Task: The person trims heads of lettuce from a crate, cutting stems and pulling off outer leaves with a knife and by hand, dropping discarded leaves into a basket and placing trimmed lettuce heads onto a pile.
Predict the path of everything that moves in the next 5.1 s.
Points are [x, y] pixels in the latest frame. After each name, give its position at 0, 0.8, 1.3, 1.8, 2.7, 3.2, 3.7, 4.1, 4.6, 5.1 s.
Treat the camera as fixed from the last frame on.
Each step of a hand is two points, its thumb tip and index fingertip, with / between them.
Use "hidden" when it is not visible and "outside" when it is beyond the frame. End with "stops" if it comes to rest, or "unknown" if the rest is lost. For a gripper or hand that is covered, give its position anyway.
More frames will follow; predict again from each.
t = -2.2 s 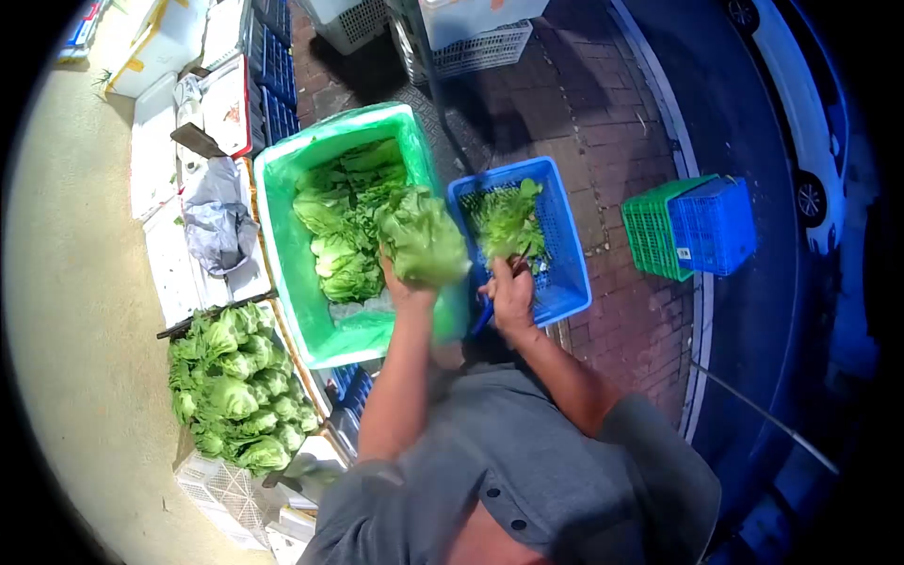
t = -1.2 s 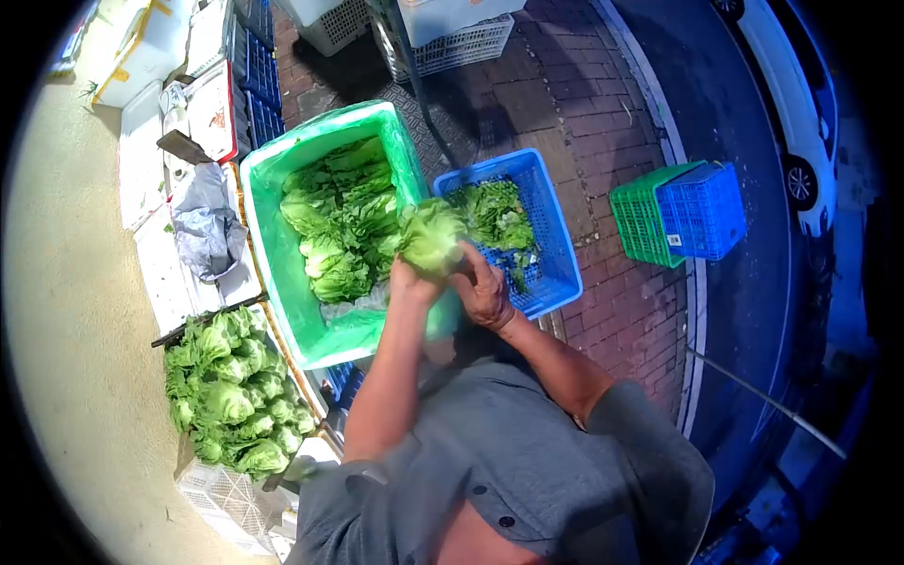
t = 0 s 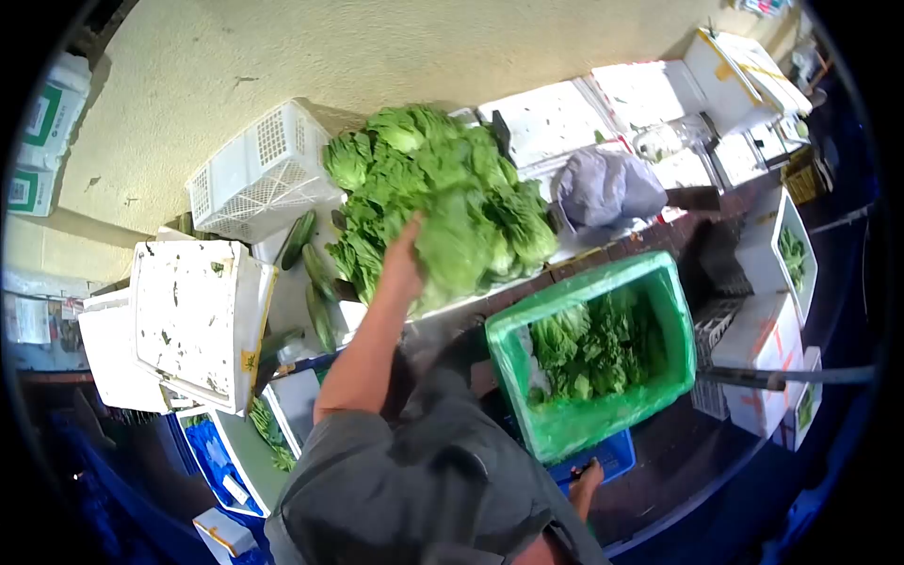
blue-handled knife: [578, 472] [558, 451] [548, 455] [544, 450] [528, 488] [529, 478] [544, 486] [539, 496] [604, 516] [625, 540]
head of lettuce: [455, 243] [354, 143] [354, 141] [376, 155] stops
head of lettuce: hidden hidden hidden hidden [599, 310] [625, 314] [637, 322] [662, 378] [625, 453] [619, 471]
left hand: [418, 219]/[426, 215] [366, 124]/[349, 140] [355, 124]/[347, 137] [344, 132]/[341, 123] [624, 292]/[601, 287] [636, 298]/[610, 294] [641, 314]/[623, 291] [669, 345]/[674, 349] [630, 471]/[653, 432] [614, 484]/[653, 469]
right hand: [594, 459]/[591, 462] [573, 433]/[567, 435] [565, 433]/[560, 435] [570, 420]/[563, 422] [551, 467]/[544, 467] [528, 470]/[526, 469] [559, 473]/[549, 469] [566, 477]/[560, 471] [625, 495]/[625, 484] [624, 501]/[642, 488]

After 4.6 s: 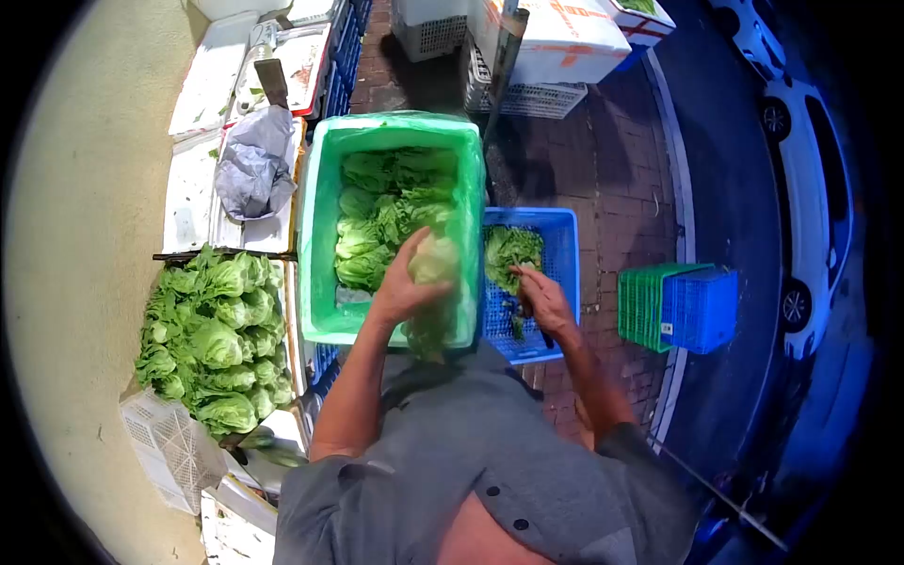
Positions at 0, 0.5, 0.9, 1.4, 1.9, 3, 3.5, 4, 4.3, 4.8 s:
blue-handled knife: [538, 318] [569, 321] hidden hidden hidden hidden hidden [537, 288] [541, 286] [508, 323]
head of lettuce: [432, 280] [453, 294] [458, 298] [477, 302] [506, 312] [524, 239] [466, 238] [467, 224] [460, 232] [424, 235]
left hand: [448, 287]/[428, 232] [472, 305]/[469, 252] [479, 306]/[476, 258] [488, 312]/[492, 260] [507, 318]/[531, 265] [508, 286]/[497, 262] [455, 241]/[487, 236] [470, 238]/[469, 220] [440, 245]/[450, 229] [397, 232]/[450, 208]
right hand: [521, 283]/[512, 274] [487, 311]/[492, 275] [491, 312]/[495, 281] [509, 309]/[507, 286] [552, 302]/[545, 282] [550, 274]/[556, 257] [494, 310]/[524, 262] [521, 277]/[530, 273] [522, 274]/[523, 274] [501, 285]/[498, 277]

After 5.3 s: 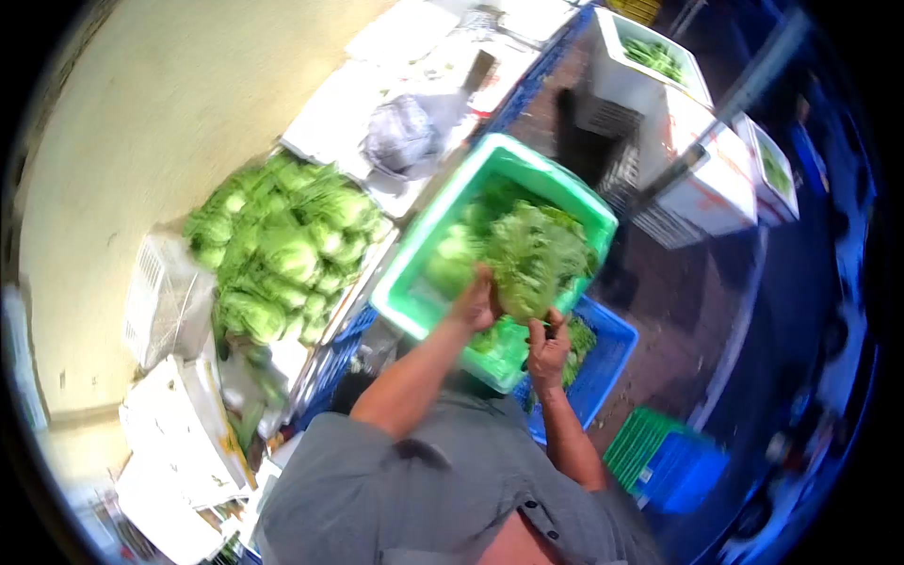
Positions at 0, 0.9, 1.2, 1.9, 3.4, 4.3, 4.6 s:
blue-handled knife: [537, 370] [405, 298] [440, 319] [472, 343] [512, 377] [508, 378] [505, 373]
head of lettuce: [534, 260] [265, 179] [281, 172] [282, 176] [274, 178] stops
left hand: [485, 261]/[517, 260] [249, 185]/[256, 196] [270, 169]/[272, 185] [263, 176]/[252, 178] [434, 262]/[433, 270] [440, 266]/[428, 270] [444, 272]/[435, 273]
right hand: [535, 322]/[544, 306] [392, 254]/[394, 248] [424, 273]/[431, 273] [468, 296]/[474, 301] [507, 349]/[507, 352] [501, 351]/[502, 352] [497, 343]/[499, 345]

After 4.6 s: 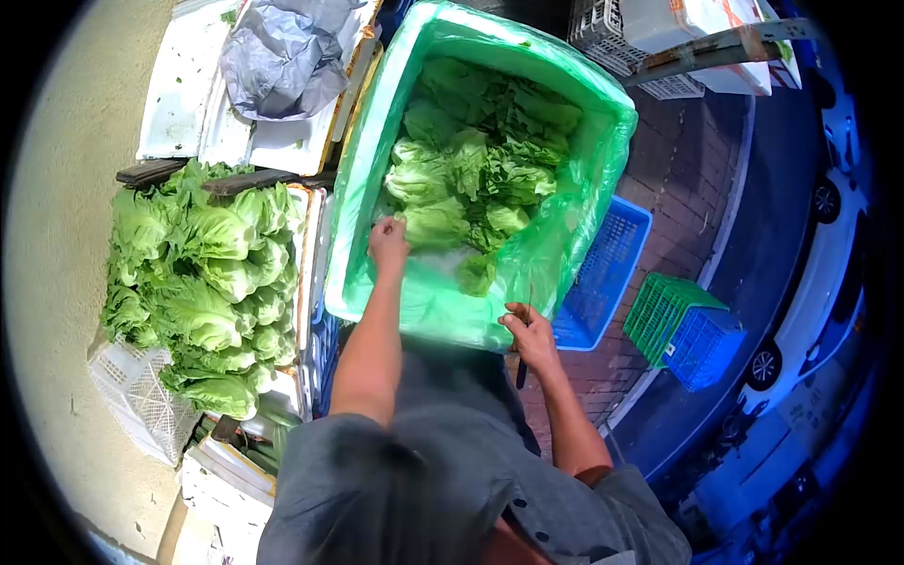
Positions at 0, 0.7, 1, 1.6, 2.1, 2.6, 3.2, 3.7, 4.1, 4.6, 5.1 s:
blue-handled knife: [524, 353] [496, 292] [502, 295] [542, 381] [618, 390] [627, 403] [636, 416] [637, 398] [623, 397] [640, 449] [649, 429]
head of lettuce: [434, 225] [463, 232] [470, 238] [512, 284] [592, 293] [623, 316] [638, 330] [656, 336] [647, 330] [716, 368] [689, 363]
left hand: [405, 220]/[392, 219] [464, 278]/[461, 257] [461, 303]/[460, 294] [467, 276]/[495, 253] [559, 276]/[593, 264] [602, 299]/[632, 296] [631, 306]/[643, 302] [654, 321]/[648, 308] [648, 317]/[643, 298] [710, 388]/[727, 322] [687, 381]/[699, 316]
right hand: [506, 318]/[507, 310] [473, 248]/[491, 232] [489, 250]/[499, 242] [561, 325]/[553, 330] [622, 375]/[646, 337] [648, 390]/[682, 362] [663, 380]/[671, 361] [663, 368]/[658, 362] [663, 365]/[653, 365] [694, 402]/[678, 404] [658, 402]/[699, 384]

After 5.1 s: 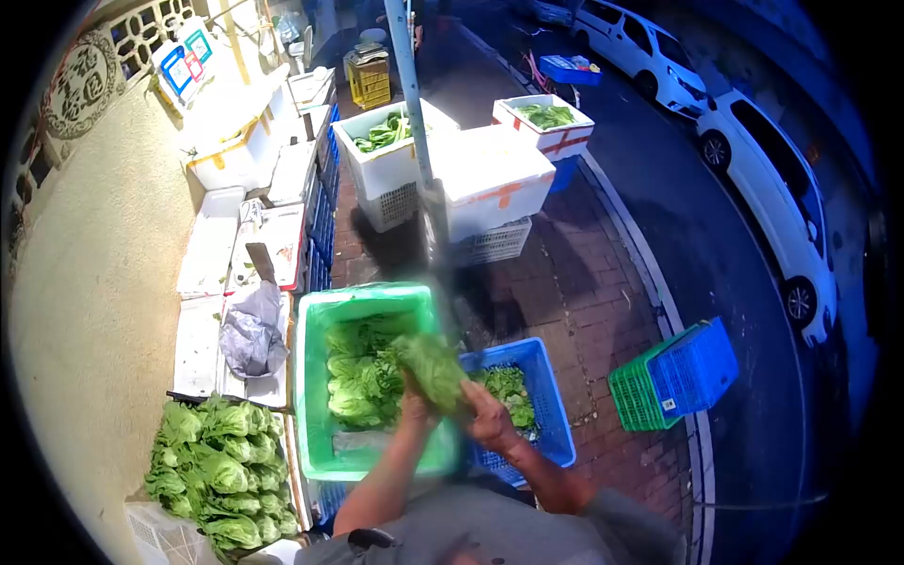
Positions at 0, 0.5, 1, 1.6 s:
blue-handled knife: [473, 431] [473, 406] [453, 406] [429, 419]
head of lettuce: [431, 370] [419, 374] [404, 384] [387, 386]
left hand: [402, 370]/[431, 349] [397, 371]/[421, 357] [382, 388]/[401, 370] [374, 386]/[387, 372]
right hand: [463, 411]/[467, 378] [460, 406]/[466, 394] [444, 408]/[449, 404] [414, 413]/[417, 409]

